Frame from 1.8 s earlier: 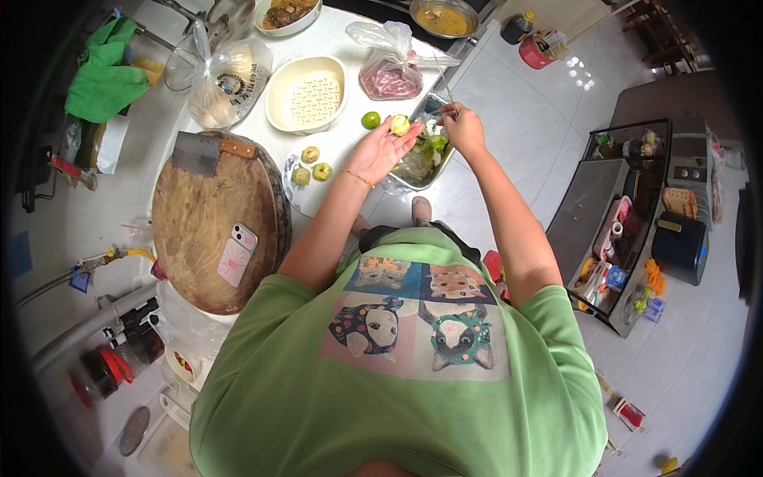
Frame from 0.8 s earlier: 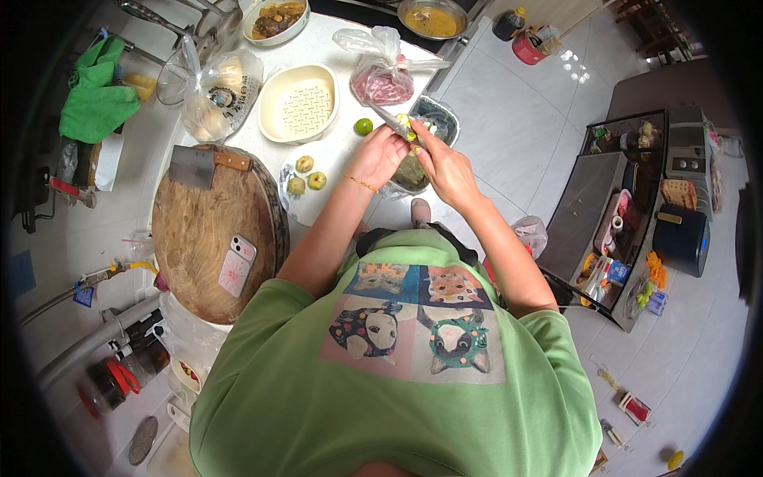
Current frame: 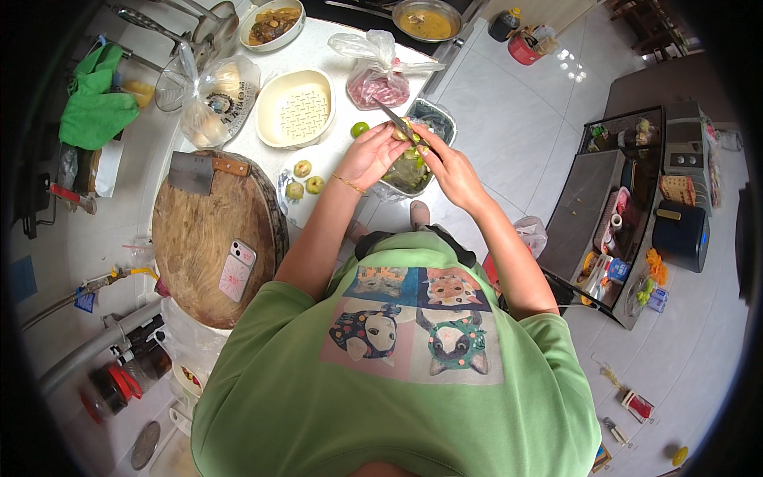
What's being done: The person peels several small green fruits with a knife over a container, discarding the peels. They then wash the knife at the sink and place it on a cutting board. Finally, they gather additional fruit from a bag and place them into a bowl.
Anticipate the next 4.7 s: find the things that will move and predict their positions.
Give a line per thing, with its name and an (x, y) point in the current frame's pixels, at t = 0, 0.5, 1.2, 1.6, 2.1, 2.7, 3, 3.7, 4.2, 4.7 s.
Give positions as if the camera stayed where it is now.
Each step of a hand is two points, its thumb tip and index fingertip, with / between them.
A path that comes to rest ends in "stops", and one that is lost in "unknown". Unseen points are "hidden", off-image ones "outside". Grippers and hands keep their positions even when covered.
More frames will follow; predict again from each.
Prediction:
black-handled knife: (412, 135) (415, 134) (411, 148) (412, 151) (413, 149) (420, 146) (420, 144) (409, 148) stops
left hand: (390, 127)/(407, 120) (392, 131)/(411, 126) (406, 152)/(419, 118) (407, 155)/(418, 117) (411, 155)/(419, 116) (400, 139)/(414, 120) (398, 138)/(404, 118) (402, 148)/(413, 112) (404, 155)/(420, 124) (409, 155)/(423, 131)
right hand: (422, 152)/(415, 126) (425, 149)/(416, 127) (428, 168)/(423, 133) (430, 169)/(422, 137) (430, 168)/(421, 137) (434, 166)/(427, 132) (431, 167)/(427, 129) stops

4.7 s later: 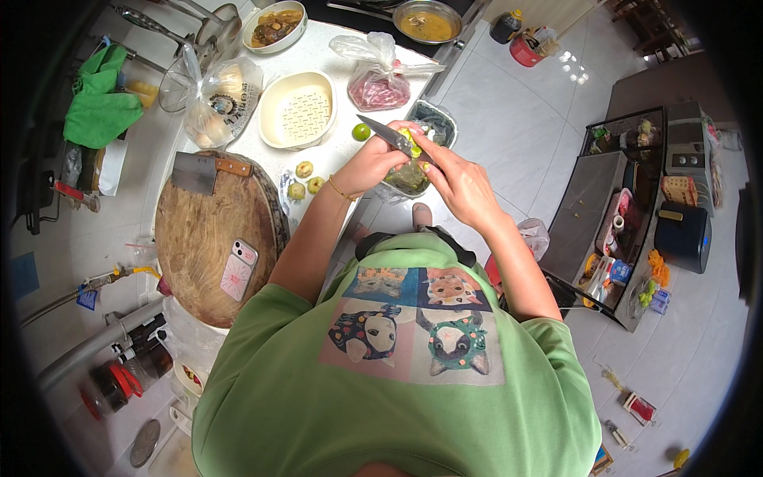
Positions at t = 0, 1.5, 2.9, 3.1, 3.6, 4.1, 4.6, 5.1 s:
black-handled knife: (410, 149) (412, 147) (441, 145) (437, 137) (448, 133) (441, 166) (434, 133) (404, 148)
small pale peeled fruit: (404, 138) (403, 146) (337, 160) (333, 159) (326, 169) stops
small green fruit: (361, 132) (361, 132) (361, 132) (361, 132) (361, 132) (367, 130) (397, 134) (394, 135)
left hand: (409, 156)/(422, 131) (405, 160)/(424, 123) (348, 162)/(353, 146) (339, 164)/(337, 145) (323, 172)/(317, 157) (366, 135)/(369, 123) (387, 133)/(401, 123) (392, 146)/(392, 127)
right hand: (428, 170)/(418, 135) (428, 168)/(418, 139) (431, 145)/(422, 149) (431, 142)/(431, 145) (432, 127)/(431, 127) (434, 140)/(426, 141) (438, 130)/(423, 125) (417, 165)/(411, 134)

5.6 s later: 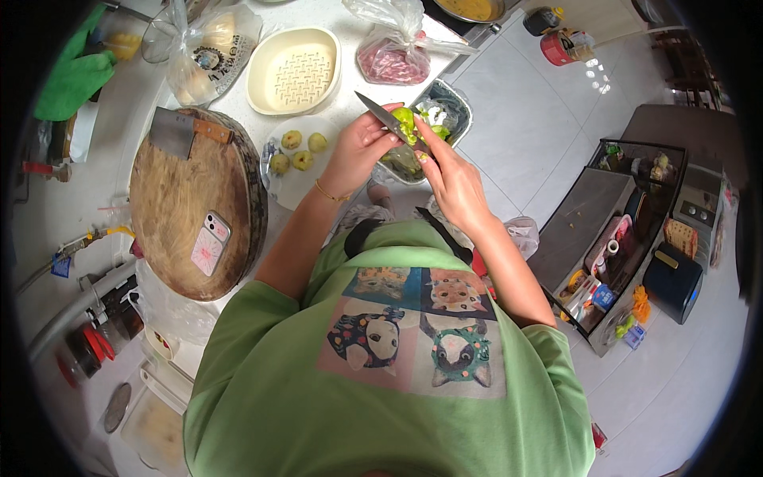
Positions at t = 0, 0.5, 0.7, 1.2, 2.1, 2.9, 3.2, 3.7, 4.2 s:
black-handled knife: (408, 137) (407, 136) (404, 134) (401, 134) (397, 133) (397, 132) (408, 125) (425, 143) (433, 134)
left hand: (397, 135)/(400, 107) (395, 134)/(399, 105) (394, 133)/(398, 105) (391, 133)/(394, 105) (391, 133)/(393, 104) (391, 138)/(390, 109) (389, 134)/(392, 105) (384, 139)/(395, 111) (379, 135)/(392, 106)
right hand: (422, 159)/(422, 119) (423, 156)/(420, 118) (419, 154)/(415, 117) (413, 151)/(411, 115) (410, 151)/(410, 112) (409, 151)/(408, 118) (416, 139)/(407, 115) (433, 133)/(413, 126) (446, 130)/(431, 136)

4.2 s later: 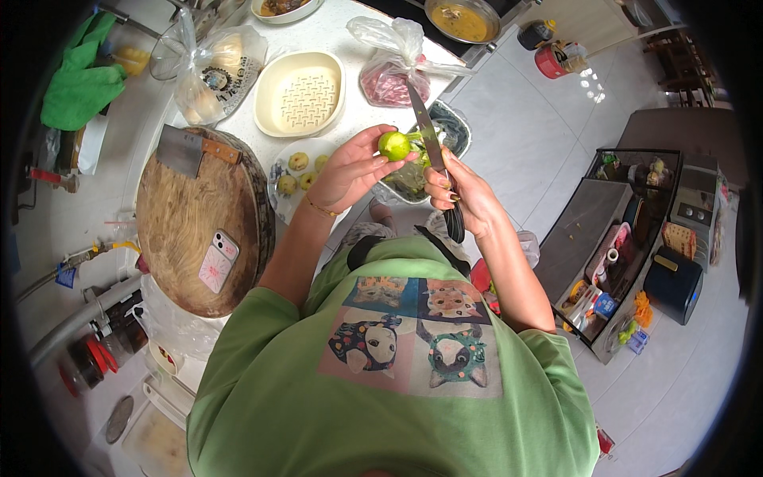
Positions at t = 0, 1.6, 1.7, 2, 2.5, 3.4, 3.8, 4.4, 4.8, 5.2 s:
black-handled knife: (435, 155) (411, 153) (411, 153) (410, 152) (413, 151) (410, 158) (409, 155) (409, 148) (409, 149) (411, 158)
small green fruit: (393, 145) (406, 134) (406, 134) (407, 134) (408, 135) (405, 135) (405, 136) (405, 136) (407, 143) (407, 147)
left hand: (384, 158)/(396, 129) (406, 152)/(393, 128) (404, 150)/(391, 125) (404, 151)/(392, 121) (403, 153)/(392, 124) (400, 152)/(388, 121) (403, 154)/(389, 128) (406, 152)/(390, 132) (409, 160)/(394, 139) (405, 162)/(393, 138)
right hand: (447, 151)/(433, 158) (424, 169)/(429, 132) (421, 173)/(425, 135) (424, 173)/(426, 134) (426, 171)/(428, 131) (423, 179)/(426, 138) (422, 178)/(424, 137) (422, 173)/(423, 134) (422, 172)/(423, 133) (427, 180)/(425, 138)

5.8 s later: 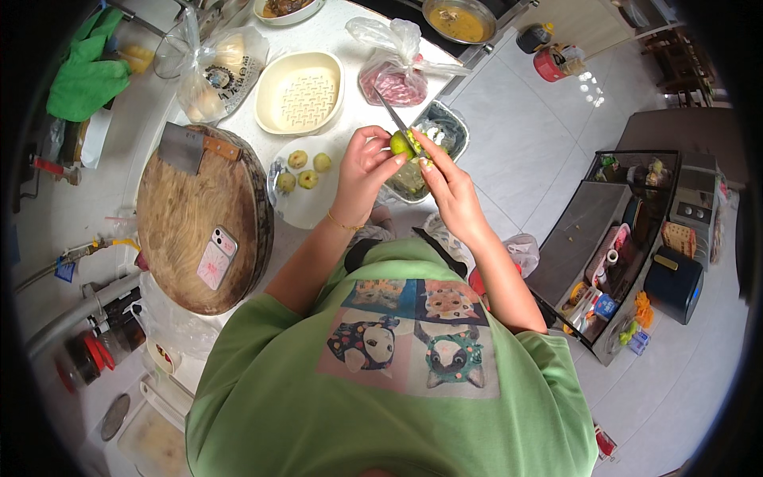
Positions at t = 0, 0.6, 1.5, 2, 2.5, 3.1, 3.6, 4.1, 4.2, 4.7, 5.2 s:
black-handled knife: (412, 142) (429, 128) (444, 131) (408, 152) (403, 147) (403, 146) (426, 133) (404, 151) stops
left hand: (401, 159)/(388, 137) (396, 156)/(393, 131) (389, 142)/(391, 127) (395, 144)/(385, 124) (398, 149)/(383, 127) stops
right hand: (423, 166)/(416, 134) (437, 152)/(432, 125) (442, 151)/(446, 127) (420, 173)/(420, 135) (415, 171)/(418, 132) (415, 167)/(417, 128) (432, 162)/(434, 130) (418, 173)/(417, 134) (418, 172)/(415, 134) (419, 171)/(418, 132) (423, 169)/(420, 129)

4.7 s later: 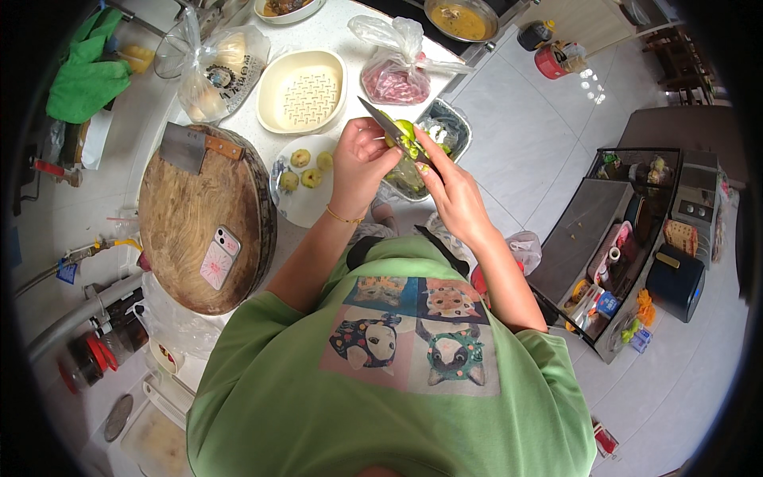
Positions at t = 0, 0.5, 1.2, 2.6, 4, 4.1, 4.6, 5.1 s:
black-handled knife: (409, 148) (411, 147) (412, 144) (439, 146) (450, 149) (447, 148) (462, 137) (426, 143)
left hand: (399, 148)/(383, 123) (402, 151)/(386, 126) (403, 150)/(387, 125) (392, 133)/(384, 118) (431, 129)/(418, 116) (433, 132)/(421, 118) (402, 127)/(409, 118) (404, 125)/(407, 109)
right hand: (423, 169)/(422, 130) (427, 168)/(423, 128) (423, 165)/(422, 126) (441, 157)/(436, 132) (448, 151)/(438, 143) (447, 149)/(434, 146) (446, 137)/(442, 126) (433, 157)/(431, 125)

